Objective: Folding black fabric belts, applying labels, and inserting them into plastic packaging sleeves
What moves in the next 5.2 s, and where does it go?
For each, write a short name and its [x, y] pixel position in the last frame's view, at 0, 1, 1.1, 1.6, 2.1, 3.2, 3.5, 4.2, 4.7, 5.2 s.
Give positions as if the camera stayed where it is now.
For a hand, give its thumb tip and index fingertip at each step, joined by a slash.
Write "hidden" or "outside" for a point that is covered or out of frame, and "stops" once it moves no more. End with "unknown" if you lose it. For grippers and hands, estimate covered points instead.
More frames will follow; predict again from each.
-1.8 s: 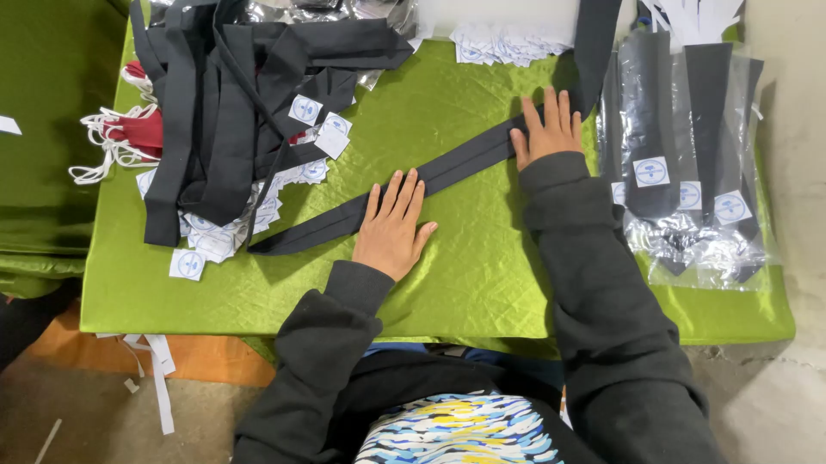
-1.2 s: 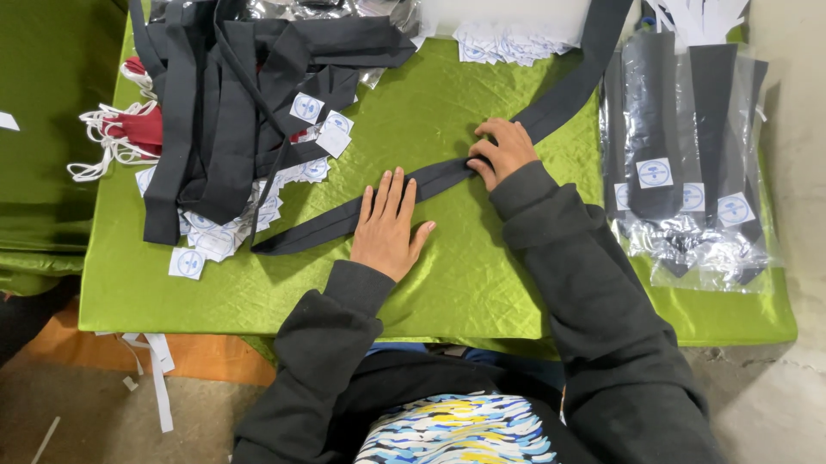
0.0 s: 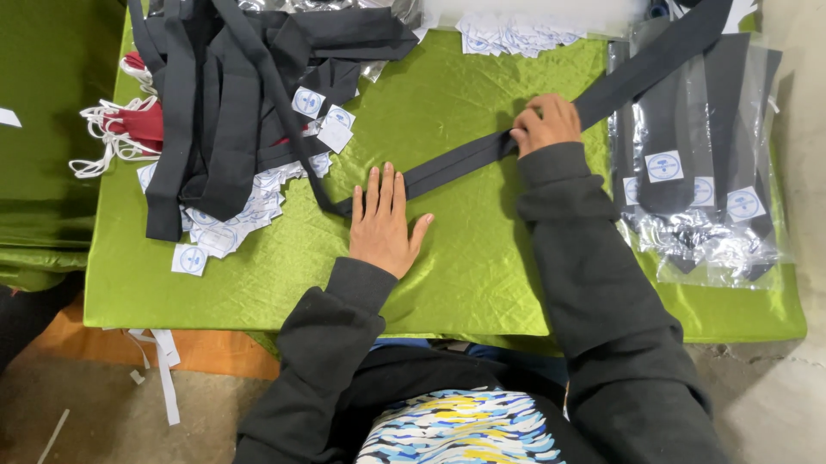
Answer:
long black fabric belt: [497, 146] [553, 138] [576, 124] [576, 121] [565, 122] [570, 119] [572, 115] stops
left hand: [431, 215]/[399, 175] [428, 214]/[397, 176] [429, 214]/[399, 176] [431, 216]/[399, 177] [417, 222]/[397, 178] [355, 187]/[343, 184] [415, 210]/[409, 181] [425, 220]/[416, 184] [488, 206]/[477, 158] [323, 268]/[276, 242]
right hand: [512, 129]/[522, 129] [537, 123]/[545, 93] [491, 146]/[500, 113] [521, 130]/[528, 127] [407, 217]/[393, 184] [469, 156]/[455, 133] [481, 139]/[471, 111] [533, 128]/[538, 97] [469, 162]/[457, 131] [468, 159]/[459, 129]

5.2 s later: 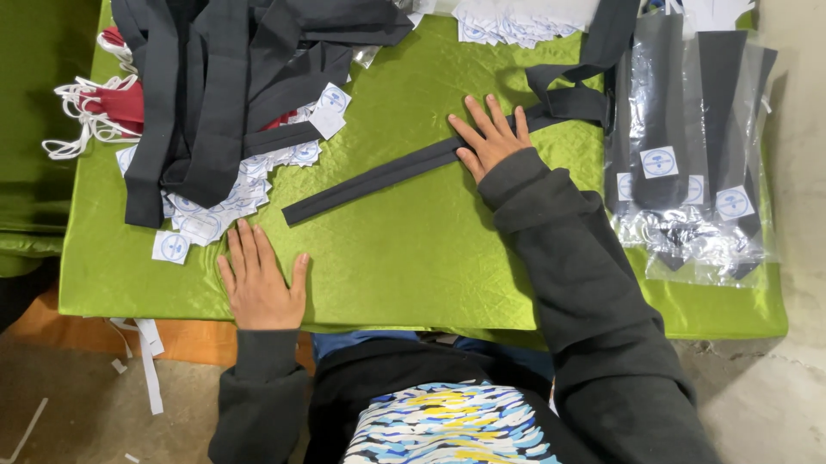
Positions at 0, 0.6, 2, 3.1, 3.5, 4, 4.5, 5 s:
long black fabric belt: [570, 106] [570, 105] [369, 225] [360, 204] [353, 197] [343, 206] [302, 229] [314, 232]
left hand: [307, 257]/[259, 228] [312, 224]/[313, 220] [253, 298]/[226, 320] [266, 297]/[235, 265] [188, 285]/[174, 280] [145, 300]/[142, 278] [124, 328]/[102, 310] [149, 339]/[97, 297]
right hand: [458, 148]/[450, 118] [439, 177]/[445, 125] [561, 79]/[537, 94] [466, 102]/[460, 93] [537, 73]/[539, 84] [574, 86]/[554, 50] [487, 124]/[496, 98] [484, 118]/[506, 101]

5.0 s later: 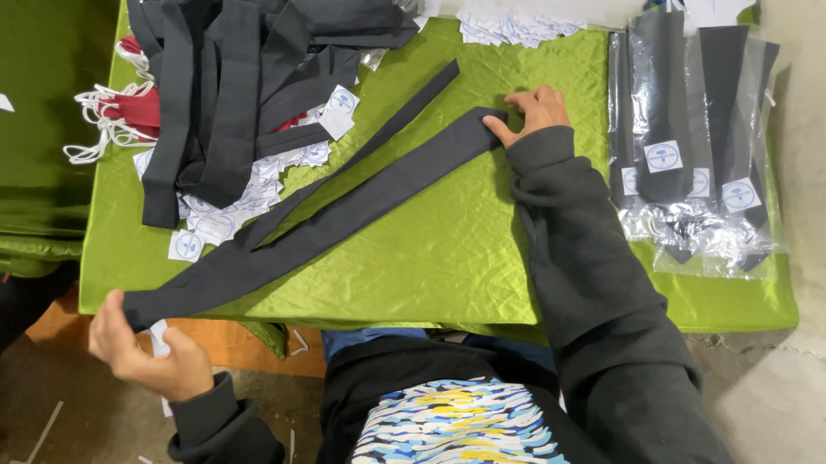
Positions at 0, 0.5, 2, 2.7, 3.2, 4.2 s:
long black fabric belt: [323, 229] [336, 223] [324, 232] [323, 235] [325, 239] [331, 254]
left hand: [164, 335]/[116, 293] [208, 288]/[145, 269] [424, 228]/[410, 188] stops
right hand: [487, 117]/[508, 100] [536, 94]/[539, 97] [436, 155]/[433, 111] [517, 105]/[516, 89] [513, 115]/[514, 87] [562, 57]/[625, 16]

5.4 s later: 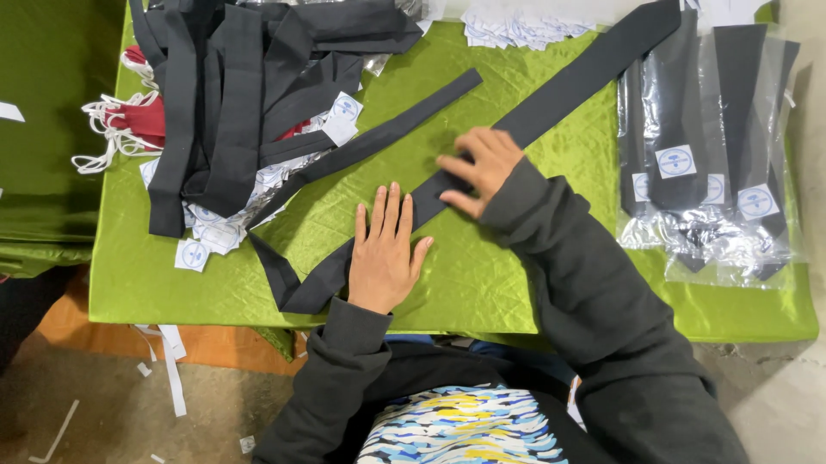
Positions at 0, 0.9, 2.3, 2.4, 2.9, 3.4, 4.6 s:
long black fabric belt: [407, 214] [434, 201] [502, 140] [506, 152] [477, 175] [477, 169] [480, 160]
left hand: [430, 236]/[409, 197] [430, 236]/[409, 200] [400, 226]/[405, 208] [403, 228]/[411, 210] [357, 240]/[348, 225] [199, 233]/[179, 231] [338, 253]/[305, 219]
right hand: [442, 196]/[442, 163] [510, 145]/[507, 136] [431, 192]/[434, 165] [419, 222]/[403, 188] [486, 141]/[477, 110] [530, 117]/[527, 87] [486, 141]/[506, 138]

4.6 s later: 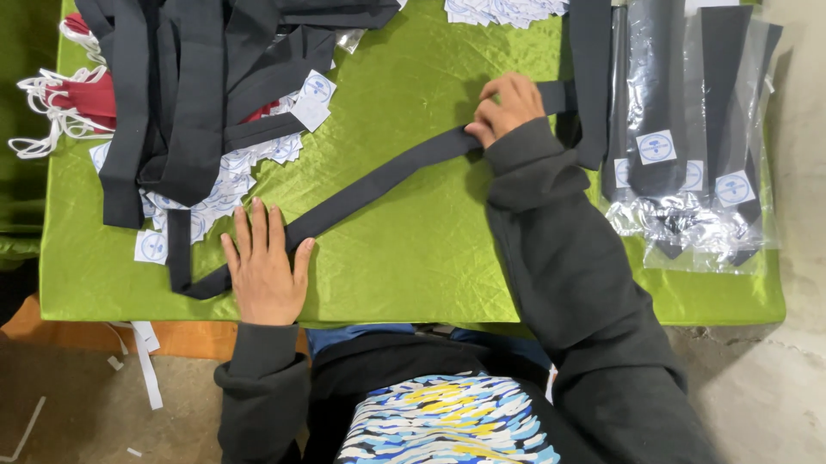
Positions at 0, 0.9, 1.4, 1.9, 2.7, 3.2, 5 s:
long black fabric belt: [458, 143] [444, 163] [446, 163] [476, 138] [491, 123] [495, 119] [245, 149]
left hand: [310, 241]/[273, 206] [308, 263]/[272, 220] [306, 262]/[275, 228] [421, 218]/[407, 175] [420, 220]/[408, 177] [417, 212]/[411, 176] outside
right hand: [465, 123]/[485, 120] [440, 148]/[435, 107] [431, 145]/[450, 146] [556, 77]/[585, 66] [564, 73]/[605, 32] [546, 74]/[548, 43] [500, 143]/[486, 139]

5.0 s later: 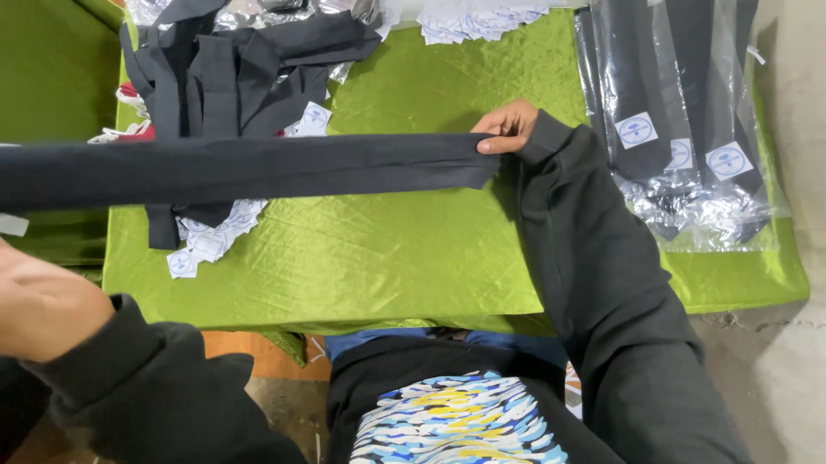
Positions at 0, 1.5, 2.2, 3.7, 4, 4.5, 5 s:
long black fabric belt: [245, 169] [356, 198] [343, 199] [341, 202] [337, 203] [314, 214] [315, 212]
left hand: [7, 230]/[15, 284] [200, 280]/[187, 269] [171, 299]/[145, 292] [167, 304]/[144, 294] [166, 298]/[127, 291] [384, 222]/[374, 189] [398, 170]/[403, 149]
right hand: [478, 143]/[467, 142] [550, 86]/[541, 77] [537, 86]/[552, 54] [531, 79]/[543, 55] [524, 86]/[547, 56] [446, 154]/[430, 122] [437, 153]/[434, 124]

